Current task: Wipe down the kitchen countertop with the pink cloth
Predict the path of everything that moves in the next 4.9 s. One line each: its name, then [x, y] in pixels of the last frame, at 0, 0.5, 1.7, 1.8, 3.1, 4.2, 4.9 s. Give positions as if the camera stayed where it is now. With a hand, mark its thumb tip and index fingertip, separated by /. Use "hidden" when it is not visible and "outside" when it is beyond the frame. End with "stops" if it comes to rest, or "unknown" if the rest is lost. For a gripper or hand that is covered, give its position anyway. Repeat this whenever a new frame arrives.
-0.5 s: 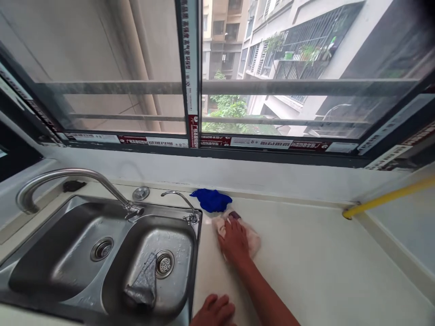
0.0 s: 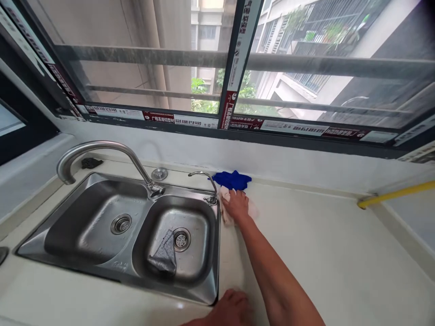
pink cloth: [235, 205] [240, 322] outside outside outside [261, 323] outside
left hand: outside outside [173, 325]/[178, 299] outside/[178, 300] [156, 325]/[164, 306] [167, 318]/[174, 300] [169, 315]/[174, 293]
right hand: [224, 199]/[229, 193] [224, 324]/[227, 299] outside outside outside/[269, 320] [239, 320]/[257, 304] outside

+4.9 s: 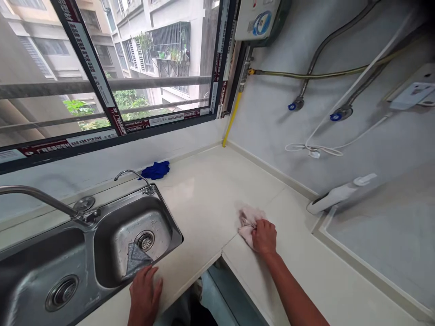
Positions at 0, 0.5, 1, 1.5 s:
pink cloth: [251, 225] [249, 250] [256, 252] [284, 221]
right hand: [251, 230]/[248, 223] [244, 261]/[240, 247] [242, 252]/[248, 237] [277, 211]/[286, 209]

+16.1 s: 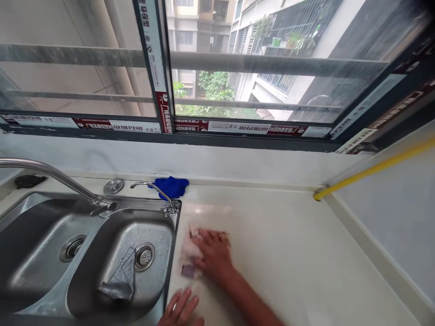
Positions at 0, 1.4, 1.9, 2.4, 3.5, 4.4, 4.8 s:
pink cloth: [203, 251] outside outside outside outside outside outside
right hand: [194, 259]/[195, 240] outside outside outside outside outside outside

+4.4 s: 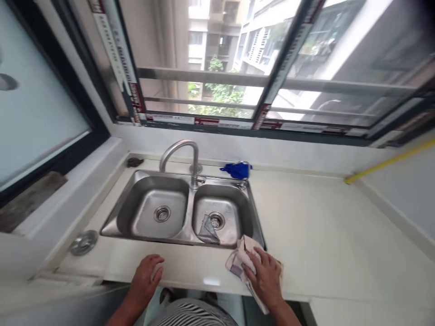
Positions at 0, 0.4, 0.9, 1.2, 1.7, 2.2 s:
pink cloth: [251, 265] [298, 261] [280, 224] [270, 194] [262, 197] [349, 275]
left hand: [161, 267]/[163, 262] [185, 242]/[183, 234] [188, 240]/[183, 232] [187, 241]/[181, 233] [188, 239]/[182, 232] [191, 236]/[183, 230]
right hand: [248, 265]/[247, 254] [291, 260]/[297, 253] [275, 224]/[275, 218] [261, 189]/[267, 187] [256, 202]/[259, 194] [338, 273]/[346, 268]

